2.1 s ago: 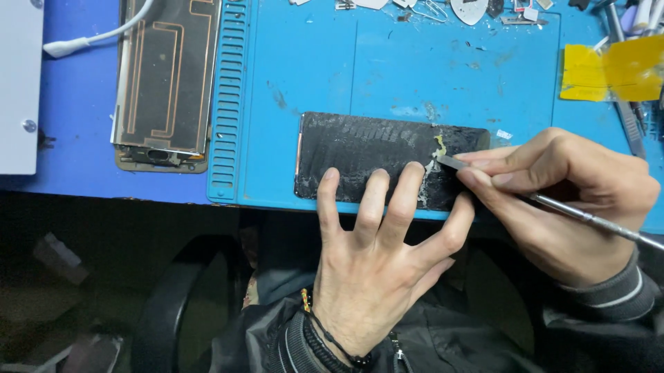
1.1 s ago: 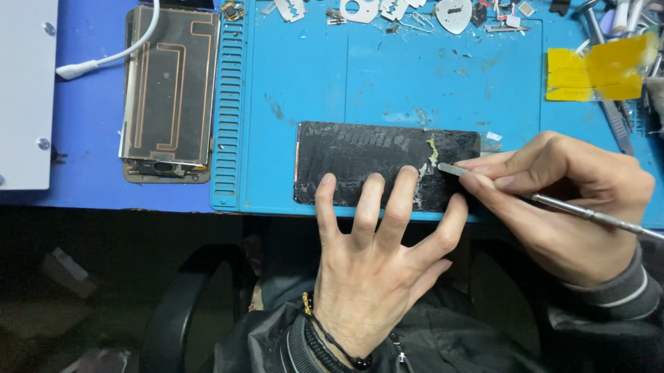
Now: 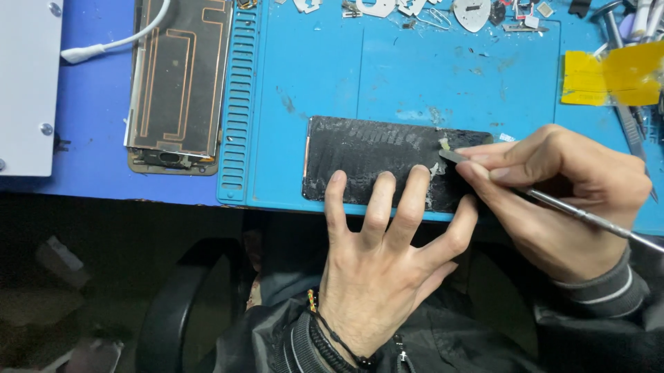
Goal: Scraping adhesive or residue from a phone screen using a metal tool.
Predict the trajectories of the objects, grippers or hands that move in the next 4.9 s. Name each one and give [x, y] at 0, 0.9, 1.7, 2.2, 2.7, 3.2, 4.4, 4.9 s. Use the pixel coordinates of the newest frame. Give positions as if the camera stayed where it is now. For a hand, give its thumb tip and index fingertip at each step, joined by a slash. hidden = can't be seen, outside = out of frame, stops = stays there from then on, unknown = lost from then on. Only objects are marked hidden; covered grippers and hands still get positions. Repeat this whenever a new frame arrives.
metal scraper tool with flat blade: [551, 201] [551, 188] [557, 210] [551, 207] [542, 204] [544, 205] [541, 206] [536, 208]
left hand: [451, 256]/[466, 199] [452, 247]/[462, 198] [419, 231]/[457, 199] [421, 229]/[457, 199] [433, 234]/[455, 201] [423, 231]/[455, 201] [442, 238]/[457, 202] [441, 236]/[458, 199]
right hand: [466, 179]/[511, 196] [471, 161]/[516, 181] [490, 194]/[548, 206] [485, 195]/[536, 205] [475, 189]/[523, 203] [475, 189]/[528, 203] [471, 190]/[521, 210] [471, 189]/[519, 209]

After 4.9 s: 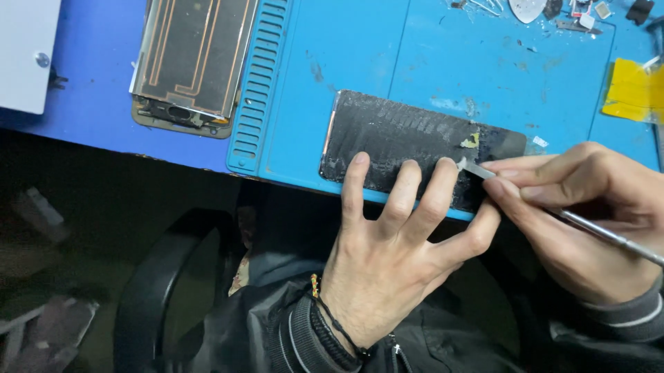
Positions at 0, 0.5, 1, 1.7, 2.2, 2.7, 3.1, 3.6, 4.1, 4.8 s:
metal scraper tool with flat blade: [564, 214] [577, 222] [574, 222] [562, 215] [567, 222] [566, 222] [572, 221] [574, 216] [576, 219] [581, 222]
left hand: [458, 232]/[488, 197] [456, 232]/[484, 198] [457, 233]/[484, 198] [456, 231]/[483, 198] [458, 232]/[486, 198] [456, 237]/[485, 198] [459, 238]/[486, 199] [463, 239]/[486, 199] [464, 239]/[487, 198] [465, 249]/[488, 201]
right hand: [496, 189]/[546, 214] [505, 203]/[557, 222] [499, 201]/[551, 220] [487, 184]/[540, 214] [495, 194]/[545, 219] [494, 195]/[555, 224] [502, 193]/[558, 222] [489, 187]/[548, 214] [490, 188]/[539, 210] [495, 194]/[539, 211]

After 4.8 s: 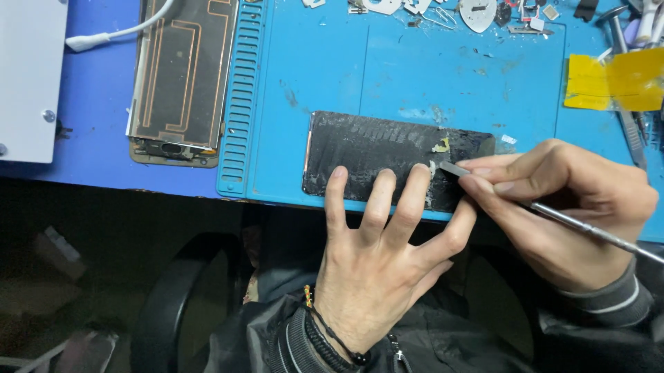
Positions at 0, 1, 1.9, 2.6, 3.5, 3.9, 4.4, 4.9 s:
metal scraper tool with flat blade: [553, 213] [548, 211] [547, 209] [549, 214] [540, 214] [544, 216] [541, 215] [541, 208]
left hand: [450, 249]/[462, 201] [448, 239]/[462, 199] [447, 239]/[460, 200] [444, 240]/[459, 200] [441, 235]/[459, 198] [439, 236]/[458, 198] [438, 235]/[457, 198] [418, 225]/[456, 195]
right hand: [470, 193]/[512, 206] [469, 183]/[522, 210] [465, 186]/[511, 205] [477, 193]/[528, 217] [466, 185]/[516, 210] [468, 190]/[522, 216] [461, 186]/[512, 211] [468, 176]/[519, 205]

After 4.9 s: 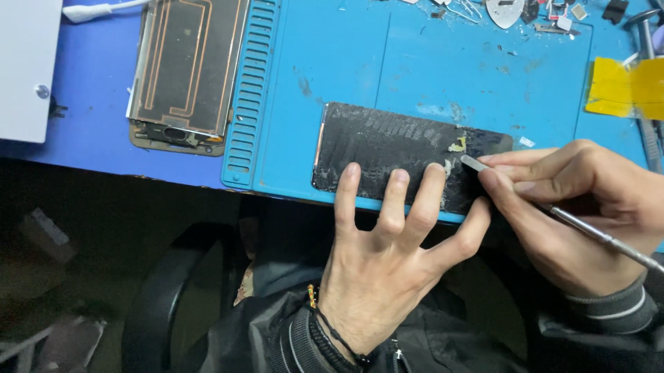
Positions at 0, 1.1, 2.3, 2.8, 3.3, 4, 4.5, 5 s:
metal scraper tool with flat blade: [563, 214] [581, 232] [592, 222] [583, 220] [577, 226] [564, 226] stops
left hand: [431, 225]/[476, 197] [443, 259]/[457, 189] [439, 212]/[475, 197] [449, 215]/[469, 200] [444, 219]/[467, 196] [459, 223]/[464, 198] [466, 231]/[464, 196] [465, 235]/[464, 196]
right hand: [488, 178]/[541, 210] [500, 189]/[558, 225] [521, 211]/[582, 192] [513, 203]/[558, 199] [509, 204]/[560, 221] [497, 198]/[545, 222] [497, 195]/[549, 226] [497, 194]/[550, 222]

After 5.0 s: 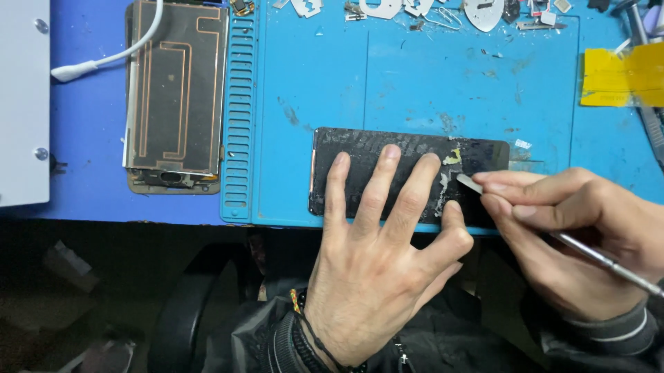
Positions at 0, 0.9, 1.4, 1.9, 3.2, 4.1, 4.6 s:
metal scraper tool with flat blade: [563, 237] [570, 229] [567, 228] [568, 230] [567, 230] [559, 221] [566, 225]
left hand: [456, 252]/[450, 215] [455, 265]/[451, 220] stops
right hand: [489, 206]/[544, 237] [500, 205]/[557, 225] [499, 207]/[551, 225] [497, 205]/[549, 227] [496, 208]/[545, 229] [489, 201]/[537, 220] [499, 206]/[553, 221]

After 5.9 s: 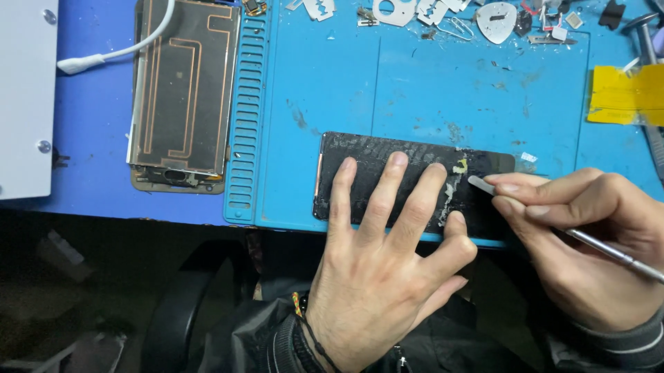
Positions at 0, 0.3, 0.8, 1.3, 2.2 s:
right hand: [506, 212]/[558, 228] [505, 208]/[557, 226] [505, 209]/[558, 227] [502, 207]/[552, 233] [492, 198]/[544, 232]

